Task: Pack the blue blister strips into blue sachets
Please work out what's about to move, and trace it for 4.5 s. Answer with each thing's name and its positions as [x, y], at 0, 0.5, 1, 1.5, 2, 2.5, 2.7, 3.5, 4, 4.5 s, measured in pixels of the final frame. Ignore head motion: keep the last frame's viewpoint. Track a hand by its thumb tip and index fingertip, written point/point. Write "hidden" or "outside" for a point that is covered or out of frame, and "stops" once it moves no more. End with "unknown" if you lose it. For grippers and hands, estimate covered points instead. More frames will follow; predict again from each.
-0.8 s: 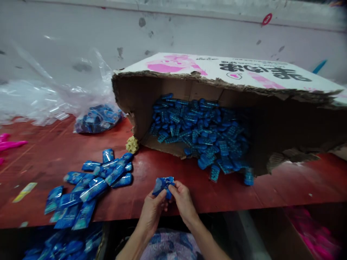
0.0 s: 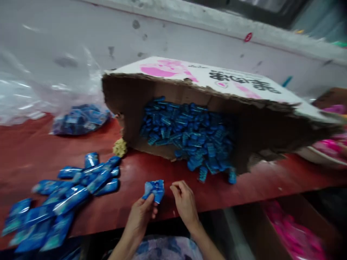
blue printed sachet: [152, 193] [155, 194] [153, 193] [149, 192] [149, 191] [150, 192] [150, 190] [158, 198] [159, 197] [155, 192]
blue blister strip: [203, 173] [193, 178] [185, 182] [167, 195] [166, 197] [166, 198] [165, 197] hidden hidden hidden
left hand: [157, 194]/[156, 200] [156, 194]/[154, 202] [153, 193]/[152, 201] [151, 191]/[151, 199] [152, 191]/[152, 193] [151, 193]/[151, 191] [151, 193]/[152, 191] [156, 201]/[164, 198] [158, 201]/[161, 201] [156, 197]/[162, 198]
right hand: [178, 185]/[176, 188] [196, 180]/[193, 175] [184, 185]/[185, 181] [167, 195]/[167, 190] [167, 198]/[164, 192] [165, 197]/[163, 192] [164, 200]/[162, 192] [156, 223]/[159, 183] [155, 217]/[159, 183] [155, 205]/[157, 186]

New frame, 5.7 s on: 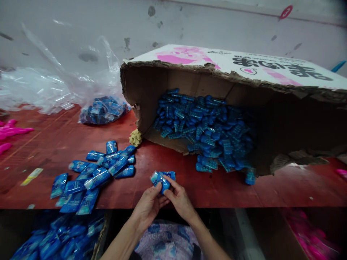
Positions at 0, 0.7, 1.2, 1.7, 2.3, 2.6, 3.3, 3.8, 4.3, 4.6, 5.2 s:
left hand: [163, 183]/[165, 186] [161, 181]/[167, 184] [160, 179]/[162, 183] [154, 176]/[155, 178] [158, 178]/[160, 182] [159, 183]/[164, 182] [162, 184]/[164, 186] [162, 186]/[165, 185] [163, 183]/[165, 182] [159, 182]/[160, 175] [159, 180]/[159, 183]
right hand: [164, 191]/[163, 176] [167, 186]/[164, 175] [165, 191]/[165, 177] [163, 191]/[163, 180] [162, 195]/[161, 183] [161, 199]/[165, 177] [161, 200]/[164, 179] [166, 197]/[165, 177] [168, 192]/[166, 180] [168, 193]/[167, 189] [167, 191]/[165, 185]

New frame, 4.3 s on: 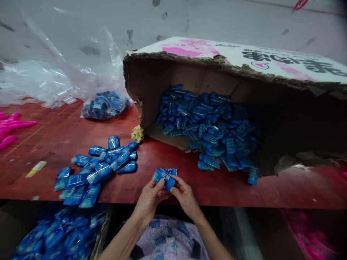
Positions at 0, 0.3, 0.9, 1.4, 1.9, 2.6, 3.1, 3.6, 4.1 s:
left hand: [166, 180]/[167, 179] [161, 178]/[162, 171] [161, 177]/[161, 180] [164, 178]/[164, 179] [162, 175]/[163, 180] [160, 179]/[162, 181] [162, 179]/[162, 181] [158, 175]/[158, 177] [159, 176]/[159, 181]
right hand: [170, 189]/[169, 176] [170, 189]/[169, 185] [169, 188]/[167, 182] [168, 190]/[172, 175] [166, 186]/[167, 180] [168, 186]/[168, 180] [168, 188]/[168, 181] [167, 187]/[169, 178] [167, 189]/[166, 182]

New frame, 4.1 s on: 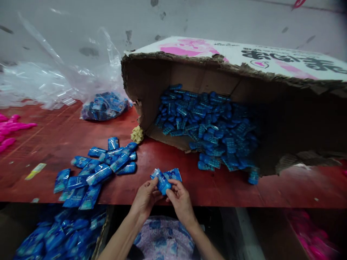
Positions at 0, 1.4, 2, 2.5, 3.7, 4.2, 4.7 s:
blue printed sachet: [162, 181] [161, 182] [161, 181] [160, 182] [161, 181] [117, 172] [123, 184]
blue printed sachet: hidden hidden hidden hidden [174, 175] [170, 176] [168, 172]
left hand: [159, 177]/[159, 182] [160, 180]/[163, 180] [160, 178]/[161, 179] [158, 181]/[161, 180] [161, 181]/[163, 180] [111, 173]/[117, 170] unknown
right hand: [167, 190]/[166, 183] [166, 191]/[166, 181] [167, 190]/[169, 179] [165, 192]/[165, 180] [165, 187]/[163, 181] [175, 176]/[173, 175] [175, 171]/[175, 175]

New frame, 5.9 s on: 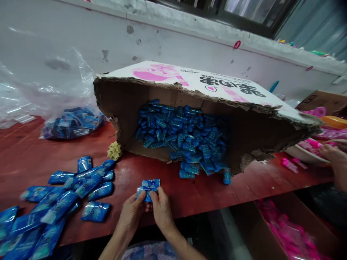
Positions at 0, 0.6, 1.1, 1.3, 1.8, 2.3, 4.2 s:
blue printed sachet: [147, 195] [143, 199] [144, 200] [143, 200] [138, 200] [133, 200] hidden
blue blister strip: hidden [182, 169] [160, 192] [160, 192] [157, 197] [143, 208] hidden
blue blister strip: [187, 174] [174, 174] [170, 172] stops
left hand: [147, 192]/[147, 196] [140, 195]/[140, 203] [142, 196]/[144, 202] [140, 197]/[143, 202] [137, 196]/[139, 198] [137, 198]/[141, 193] unknown
right hand: [153, 192]/[150, 196] [180, 172]/[179, 164] [163, 191]/[164, 178] [162, 193]/[164, 179] [156, 202]/[161, 189] [150, 211]/[151, 194] [150, 205]/[148, 192]

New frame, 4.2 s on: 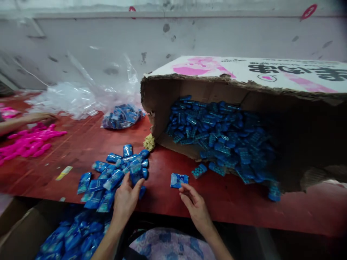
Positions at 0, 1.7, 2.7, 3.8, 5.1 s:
blue printed sachet: [179, 181] [176, 180] [177, 178] [179, 183] [171, 183]
blue blister strip: [199, 171] [199, 171] [199, 171] [199, 171] [187, 188]
right hand: [180, 196]/[178, 184] [178, 185]/[174, 179] [184, 184]/[180, 186] [187, 181]/[186, 190] [193, 196]/[189, 187]

